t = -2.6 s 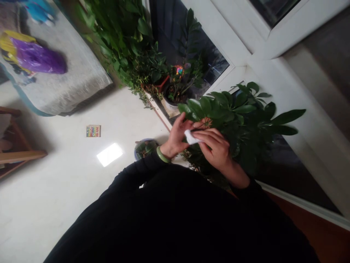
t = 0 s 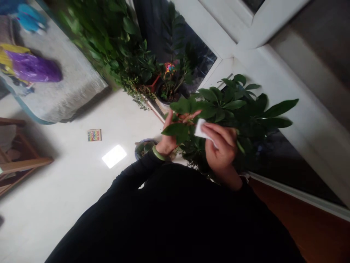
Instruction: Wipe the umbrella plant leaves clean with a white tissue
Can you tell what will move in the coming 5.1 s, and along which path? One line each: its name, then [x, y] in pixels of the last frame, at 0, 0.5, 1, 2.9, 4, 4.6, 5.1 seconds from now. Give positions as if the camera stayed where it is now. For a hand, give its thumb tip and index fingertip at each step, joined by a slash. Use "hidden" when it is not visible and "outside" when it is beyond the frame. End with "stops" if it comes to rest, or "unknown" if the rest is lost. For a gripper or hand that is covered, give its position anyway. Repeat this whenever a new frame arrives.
white tissue: [202, 129] [220, 132] [211, 129] [200, 135] [174, 142] [165, 133] [160, 141]
left hand: [175, 109]/[189, 113] [172, 115]/[190, 120] [178, 122]/[197, 122] unknown
right hand: [212, 135]/[200, 126] [223, 136]/[216, 126] [219, 133]/[208, 124] [201, 135]/[203, 137] [170, 141]/[177, 141] [157, 131]/[167, 131] [155, 140]/[163, 142]

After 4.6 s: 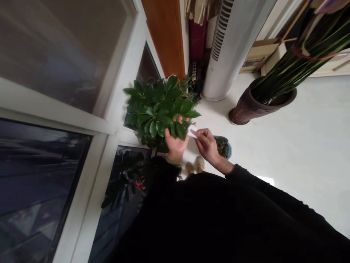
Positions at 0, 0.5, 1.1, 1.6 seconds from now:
white tissue: [192, 131] [200, 128] [178, 135] [185, 139]
right hand: [196, 138]/[189, 131] [203, 132]/[199, 126] [182, 141]/[176, 135] [191, 140]/[182, 136]

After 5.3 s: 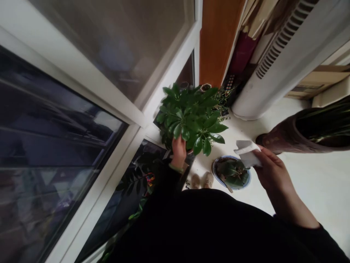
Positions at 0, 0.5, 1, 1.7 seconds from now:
white tissue: [248, 154] [233, 141] [182, 120] [205, 132]
right hand: [252, 147]/[250, 146] [237, 134]/[233, 132] [189, 121]/[179, 119] [214, 135]/[202, 129]

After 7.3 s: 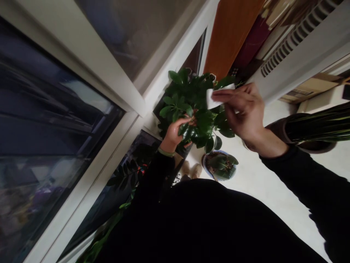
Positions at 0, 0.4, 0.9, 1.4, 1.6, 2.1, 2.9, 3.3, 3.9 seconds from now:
white tissue: [215, 97] [193, 114] [195, 114] [207, 89] [215, 106] [193, 125] [213, 115] [204, 121] [198, 124]
left hand: [194, 134]/[191, 123] [193, 135]/[191, 126] [195, 135]/[192, 128] [195, 123]/[197, 123] [182, 106]/[204, 112] [179, 110]/[207, 115] [175, 110]/[206, 107] [178, 111]/[203, 108] [176, 112]/[203, 109]
right hand: [223, 104]/[209, 102] [195, 116]/[188, 119] [205, 117]/[196, 116] [208, 93]/[204, 91] [217, 107]/[211, 102] [192, 124]/[188, 123] [212, 110]/[210, 109] [202, 116]/[205, 117] [197, 127]/[195, 124]

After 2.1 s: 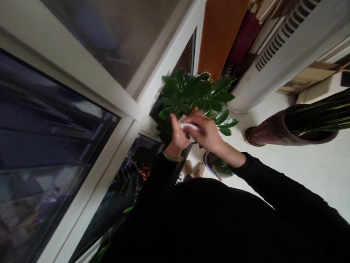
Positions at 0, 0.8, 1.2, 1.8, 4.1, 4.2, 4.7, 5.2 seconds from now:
white tissue: [188, 126] [206, 115] [199, 121] [193, 125] [202, 137] [208, 131] [211, 119] [176, 96]
left hand: [173, 112]/[201, 115] [169, 112]/[200, 106] [173, 113]/[197, 108] [171, 114]/[197, 109] [165, 121]/[183, 113] [161, 123]/[176, 113] [153, 113]/[169, 106] [155, 111]/[175, 102]
right hand: [187, 125]/[182, 124] [204, 110]/[202, 109] [197, 116]/[199, 117] [192, 127]/[190, 125] [199, 130]/[195, 128] [208, 125]/[205, 123] [212, 110]/[211, 110] [180, 102]/[171, 98]

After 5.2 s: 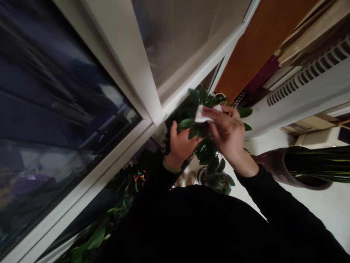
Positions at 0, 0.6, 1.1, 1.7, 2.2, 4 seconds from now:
white tissue: [206, 113] [202, 148] [203, 126] [219, 114] [212, 121] [220, 130]
right hand: [208, 119]/[200, 114] [211, 150]/[200, 144] [211, 133]/[198, 128] [230, 120]/[213, 116] [217, 118]/[204, 119] [223, 122]/[218, 123]

